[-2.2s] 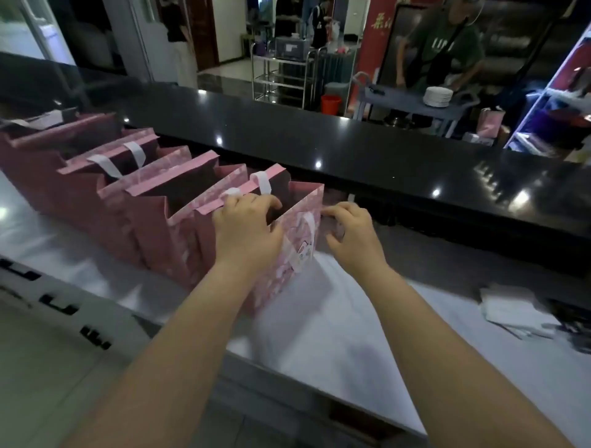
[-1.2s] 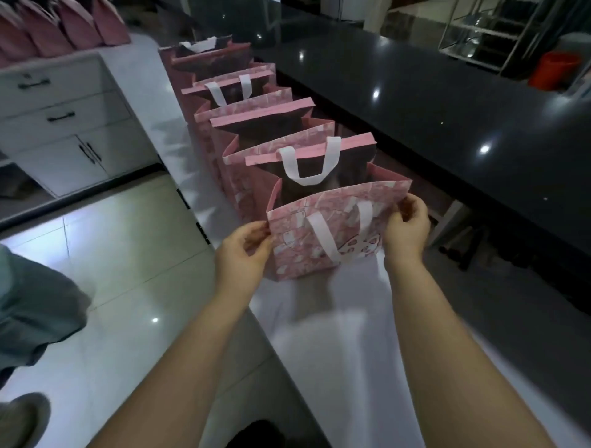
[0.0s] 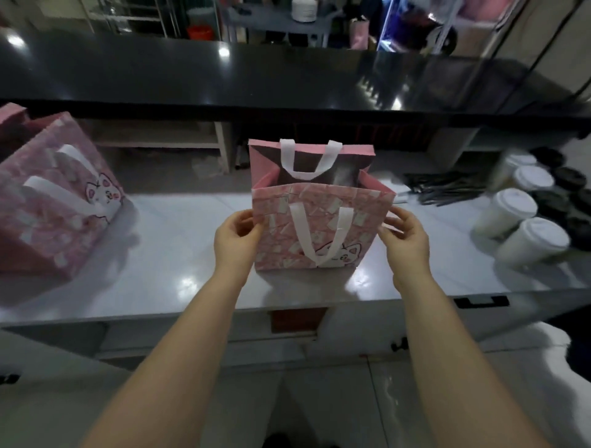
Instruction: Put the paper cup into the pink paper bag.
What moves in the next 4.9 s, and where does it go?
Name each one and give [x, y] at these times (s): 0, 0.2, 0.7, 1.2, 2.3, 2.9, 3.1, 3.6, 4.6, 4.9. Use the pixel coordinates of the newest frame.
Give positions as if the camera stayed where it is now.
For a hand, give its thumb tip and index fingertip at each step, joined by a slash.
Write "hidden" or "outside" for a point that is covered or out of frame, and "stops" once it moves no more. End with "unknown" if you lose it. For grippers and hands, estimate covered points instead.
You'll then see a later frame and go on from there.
white lidded paper cup: [505, 212] [505, 212] [505, 212] [505, 212] [497, 208] [474, 202] [457, 212] [410, 286] [325, 145] [320, 123]
left hand: [265, 220]/[260, 212] [276, 245]/[253, 228] [420, 336]/[409, 297] [530, 340]/[525, 301] [464, 182]/[460, 164] [447, 203]/[436, 186] [429, 225]/[416, 207] [384, 317]/[375, 293] [281, 168]/[284, 149] [287, 165]/[287, 149]
right hand: [377, 222]/[387, 208] [370, 248]/[386, 222] [481, 345]/[474, 322] outside/[590, 342] [494, 208]/[497, 181] [472, 208]/[467, 175] [456, 227]/[447, 191] [410, 305]/[395, 263] [315, 151]/[313, 95] [310, 121]/[316, 72]

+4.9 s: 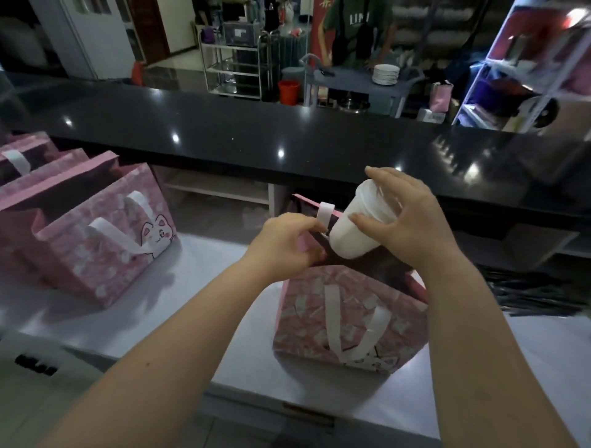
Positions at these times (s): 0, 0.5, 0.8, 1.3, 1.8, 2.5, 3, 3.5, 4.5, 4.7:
pink paper bag: [351, 305] [339, 312] [339, 320] [341, 318] [336, 306] [334, 315] [322, 290] stops
white lidded paper cup: [363, 220] [335, 261] [326, 288] [309, 291] [296, 297] [298, 300] hidden hidden hidden hidden
left hand: [322, 250]/[325, 232] [309, 290]/[331, 223] [294, 310]/[318, 230] [284, 330]/[320, 235] [289, 328]/[312, 232] [293, 293]/[303, 234] [393, 301]/[397, 279] outside outside outside
right hand: [352, 216]/[368, 165] [325, 274]/[339, 221] [308, 303]/[324, 254] [304, 297]/[317, 244] [284, 312]/[289, 269] [307, 292]/[305, 257] [416, 308]/[418, 290] outside outside outside

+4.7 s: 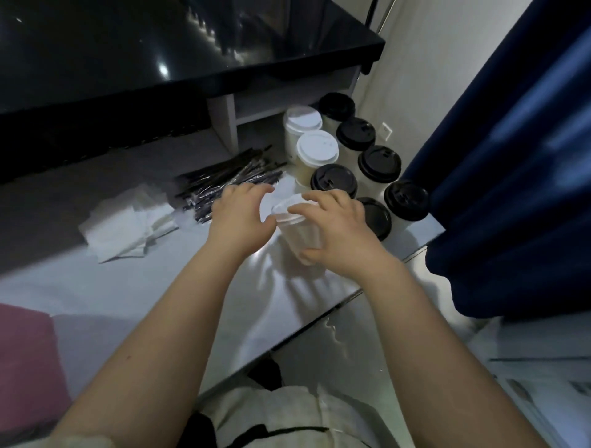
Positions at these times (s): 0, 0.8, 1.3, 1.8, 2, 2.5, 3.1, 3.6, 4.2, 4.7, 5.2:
pink paper bag: [28, 374] [28, 374] [28, 374] [28, 374] [28, 374] [28, 374] [28, 374] outside outside outside outside
white lidded paper cup: [297, 226] [280, 199] [256, 236] [236, 237] [224, 283] [135, 407] outside outside outside outside outside
left hand: [270, 215]/[270, 188] [245, 228]/[240, 201] [219, 219]/[214, 195] [192, 249]/[181, 216] [174, 313]/[157, 275] outside/[17, 443] unknown
right hand: [299, 250]/[290, 206] [276, 225]/[267, 199] [243, 237]/[248, 201] [233, 266]/[231, 202] [222, 319]/[207, 240] outside/[66, 386] unknown

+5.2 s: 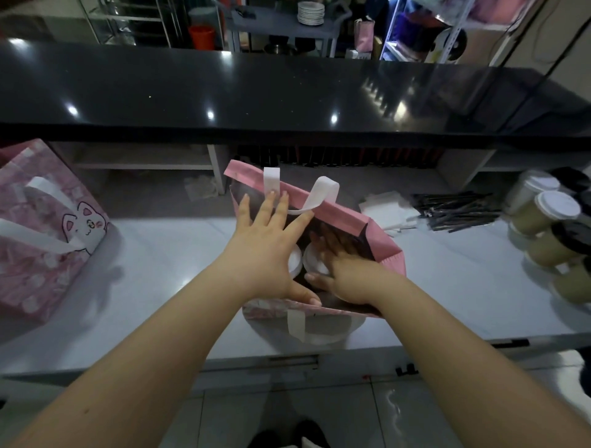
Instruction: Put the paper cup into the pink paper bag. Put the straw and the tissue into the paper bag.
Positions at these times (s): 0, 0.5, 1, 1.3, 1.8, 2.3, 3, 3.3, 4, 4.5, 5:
pink paper bag: [319, 259] [314, 259] [303, 255] stops
white lidded paper cup: [318, 260] [322, 265] [330, 248] stops
wrapped black straws: hidden hidden hidden hidden hidden hidden [437, 214] [440, 199] [471, 153] [412, 142] [295, 165]
left hand: [319, 296]/[312, 198] [320, 257]/[313, 189] [374, 198]/[374, 178] [468, 234]/[469, 221] [460, 266]/[480, 257] [453, 236]/[448, 220] [432, 221]/[429, 209] [435, 206]/[432, 191] [487, 157]/[491, 134] [351, 195]/[359, 169] [287, 237]/[294, 197]
right hand: [306, 275]/[313, 228] [306, 266]/[307, 219] [401, 215]/[397, 196] [508, 260]/[506, 239] [515, 292]/[513, 274] [482, 248]/[474, 234] [457, 212]/[458, 210] [474, 199]/[474, 199] [492, 171]/[492, 172] [425, 174]/[427, 178] [294, 190]/[287, 187]

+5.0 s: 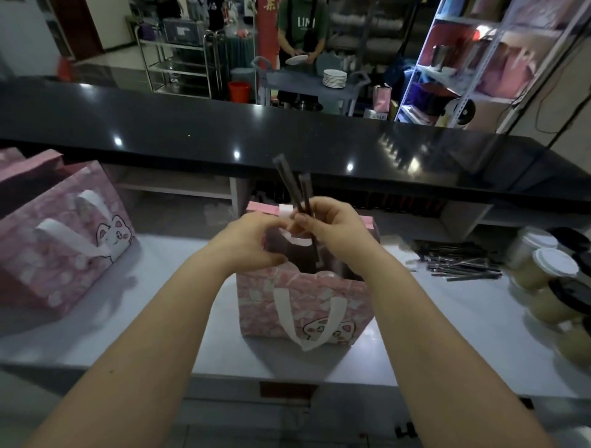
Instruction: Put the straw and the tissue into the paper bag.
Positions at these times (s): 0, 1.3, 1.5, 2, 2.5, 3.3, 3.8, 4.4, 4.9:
pink paper bag: [305, 286] [288, 271] [288, 271] [288, 271] [288, 271] [288, 271] [288, 271] [306, 289] [298, 293]
wrapped black straws: [299, 199] [300, 265] [300, 273] stops
white tissue: hidden hidden hidden [402, 250] [385, 256] [436, 211] [412, 186] [316, 212] [293, 263]
left hand: [287, 260]/[297, 226] [432, 198]/[434, 181] [446, 211]/[444, 195] [392, 232]/[394, 221] [387, 241]/[387, 228] [413, 208]/[418, 190] [359, 189]/[369, 170] [282, 227]/[292, 214] [269, 253]/[292, 220]
right hand: [296, 218]/[289, 214] [449, 202]/[444, 192] [461, 213]/[455, 203] [418, 246]/[411, 238] [388, 250]/[383, 244] [439, 209]/[442, 200] [421, 183]/[422, 176] [328, 204]/[325, 199] [304, 245]/[308, 225]

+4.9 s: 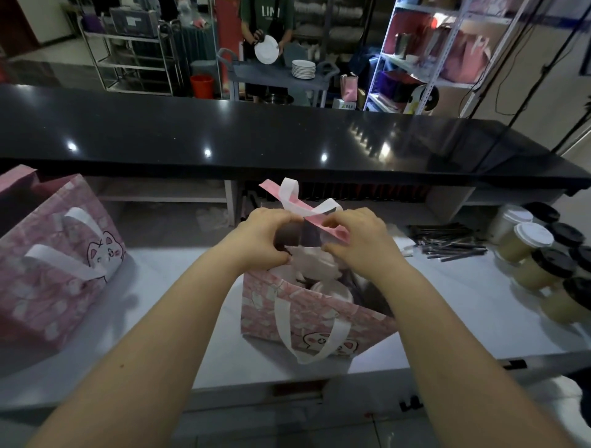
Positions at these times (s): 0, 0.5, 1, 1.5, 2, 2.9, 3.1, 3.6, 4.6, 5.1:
pink paper bag: [314, 291] [317, 288] [331, 278] [341, 274] [336, 277] [339, 284] [343, 294] [342, 291] [326, 286] [327, 288]
left hand: [289, 256]/[307, 219] [297, 268]/[310, 219] [325, 263]/[327, 215] [335, 245]/[313, 223] [322, 285]/[301, 256] [315, 278]/[317, 267] [312, 289]/[318, 285] [341, 288]/[321, 272] [282, 262]/[266, 248] [298, 261]/[292, 257]
right hand: [324, 244]/[325, 224] [373, 250]/[373, 242] [396, 218]/[389, 212] [384, 216]/[383, 199] [409, 262]/[395, 239] [400, 259]/[403, 261] [406, 263]/[408, 263] [396, 256]/[412, 258] [373, 243]/[390, 226] [374, 243]/[378, 233]

